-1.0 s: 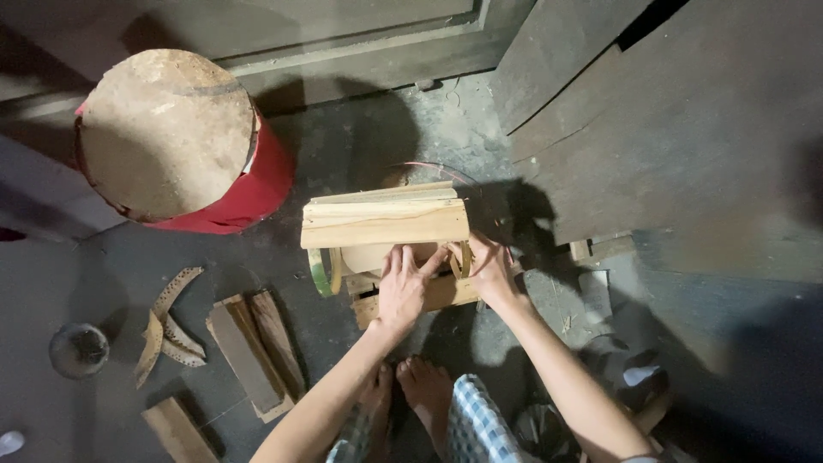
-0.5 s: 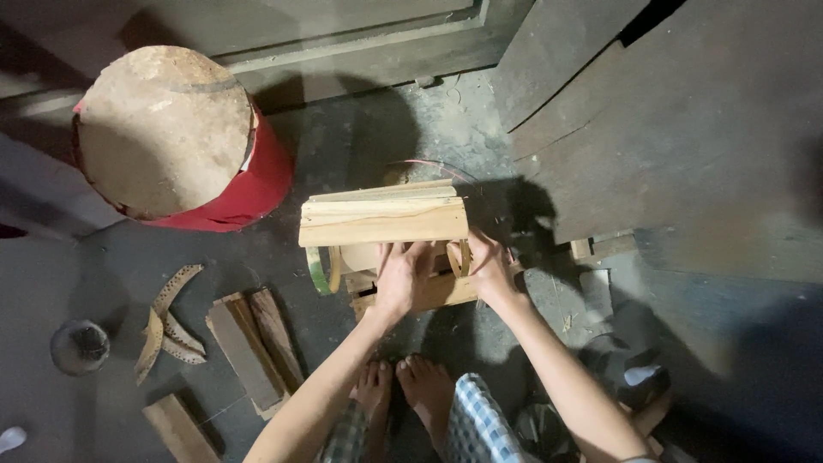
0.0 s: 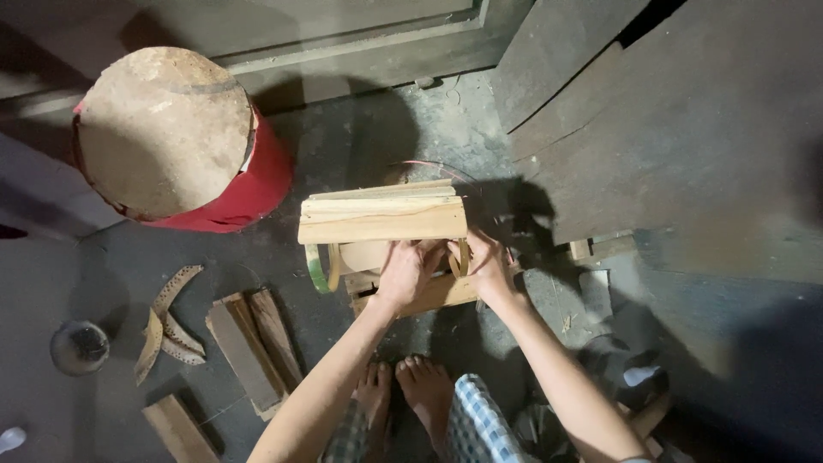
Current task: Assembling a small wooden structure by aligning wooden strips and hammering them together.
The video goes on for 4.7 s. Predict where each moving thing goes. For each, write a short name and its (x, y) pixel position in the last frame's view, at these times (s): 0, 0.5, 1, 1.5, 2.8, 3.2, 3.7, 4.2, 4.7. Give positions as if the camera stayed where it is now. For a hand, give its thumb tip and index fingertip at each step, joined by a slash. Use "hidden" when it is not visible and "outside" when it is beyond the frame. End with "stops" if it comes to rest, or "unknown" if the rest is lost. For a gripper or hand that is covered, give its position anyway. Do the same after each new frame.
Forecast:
left hand: (443, 254)/(447, 245) (441, 254)/(443, 244) (442, 256)/(445, 243) (446, 255)/(446, 239) (446, 252)/(444, 234) (440, 272)/(445, 249) (448, 279)/(449, 259) (442, 286)/(453, 253) (443, 299)/(454, 254)
right hand: (450, 246)/(449, 227) (450, 246)/(447, 228) (449, 245)/(448, 232) (449, 241)/(449, 237) (451, 246)/(454, 232) (454, 250)/(459, 234) (455, 249)/(459, 233) (466, 243)/(457, 233) (526, 246)/(525, 236)

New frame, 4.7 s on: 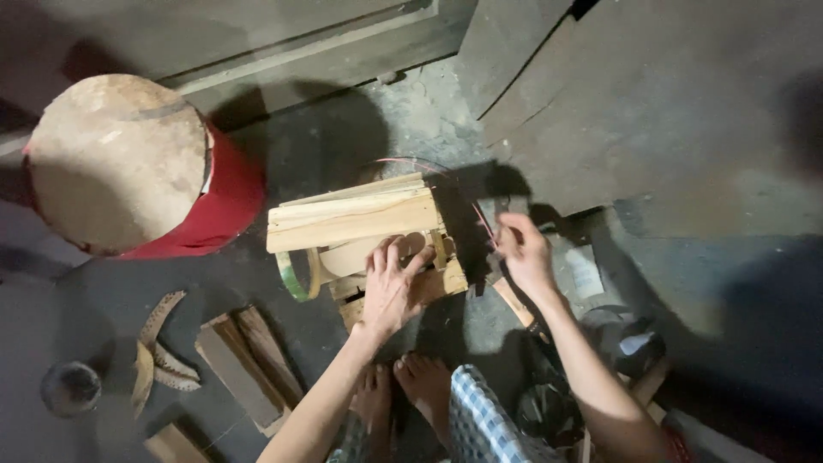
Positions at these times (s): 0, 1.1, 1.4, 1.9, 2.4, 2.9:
wooden-handled hammer: (505, 291) (488, 249) (470, 253) stops
right hand: (503, 232)/(501, 222) (493, 281)/(490, 257) (469, 280)/(461, 254) (467, 277)/(461, 253) (476, 283)/(466, 254) (477, 281)/(465, 254)

